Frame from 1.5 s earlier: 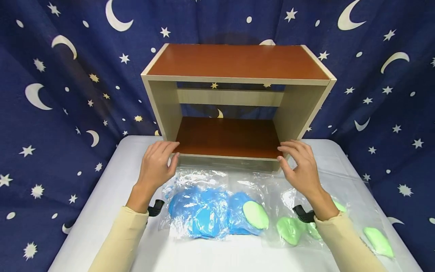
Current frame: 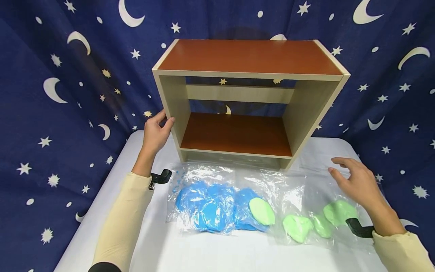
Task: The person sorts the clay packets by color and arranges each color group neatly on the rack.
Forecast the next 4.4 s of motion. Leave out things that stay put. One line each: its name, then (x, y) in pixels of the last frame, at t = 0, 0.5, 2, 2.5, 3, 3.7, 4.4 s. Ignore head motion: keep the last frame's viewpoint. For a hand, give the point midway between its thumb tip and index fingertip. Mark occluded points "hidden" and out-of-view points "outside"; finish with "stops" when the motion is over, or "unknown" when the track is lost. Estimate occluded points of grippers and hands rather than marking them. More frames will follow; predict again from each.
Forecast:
bagged squarish green clay: hidden hidden hidden hidden hidden (402, 187) (397, 149)
right hand: (340, 165) (349, 170) unknown

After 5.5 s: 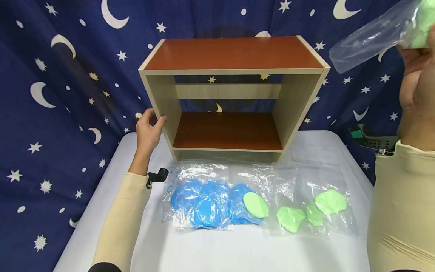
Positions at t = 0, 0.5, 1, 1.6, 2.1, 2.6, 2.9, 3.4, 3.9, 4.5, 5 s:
bagged squarish green clay: hidden hidden hidden (293, 53) (286, 56) (266, 62) (246, 64) (211, 62) (201, 63) (169, 65) (158, 69)

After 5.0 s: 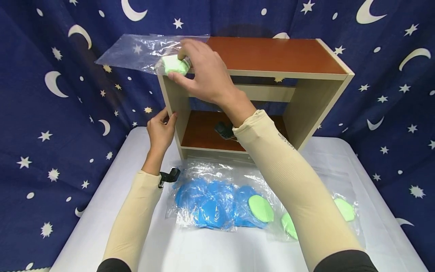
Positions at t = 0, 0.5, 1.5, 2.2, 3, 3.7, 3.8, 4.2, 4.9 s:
bagged squarish green clay: (175, 65) (175, 59) (176, 64) (184, 62) (181, 63) stops
right hand: (183, 66) (178, 58) (181, 64) (189, 62) (186, 61) (250, 114) (254, 119) (305, 149) (354, 187)

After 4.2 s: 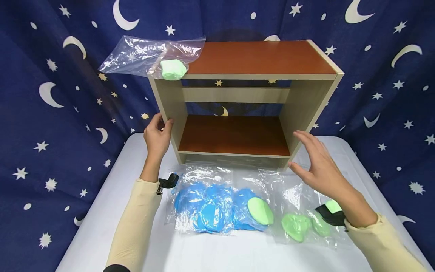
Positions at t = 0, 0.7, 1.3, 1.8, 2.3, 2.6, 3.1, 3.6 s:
right hand: (299, 149) (351, 186) (357, 216) (360, 215) (360, 208) (352, 204) (350, 200) (357, 194)

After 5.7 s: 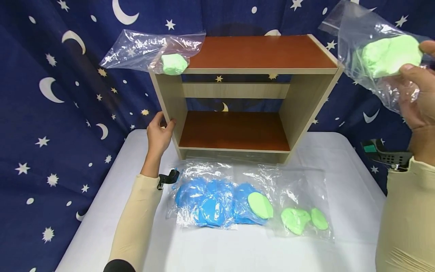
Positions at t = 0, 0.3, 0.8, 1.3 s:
bagged large green clay: (390, 56) (333, 51) (251, 33) hidden
right hand: (411, 54) (361, 43) (279, 23) unknown

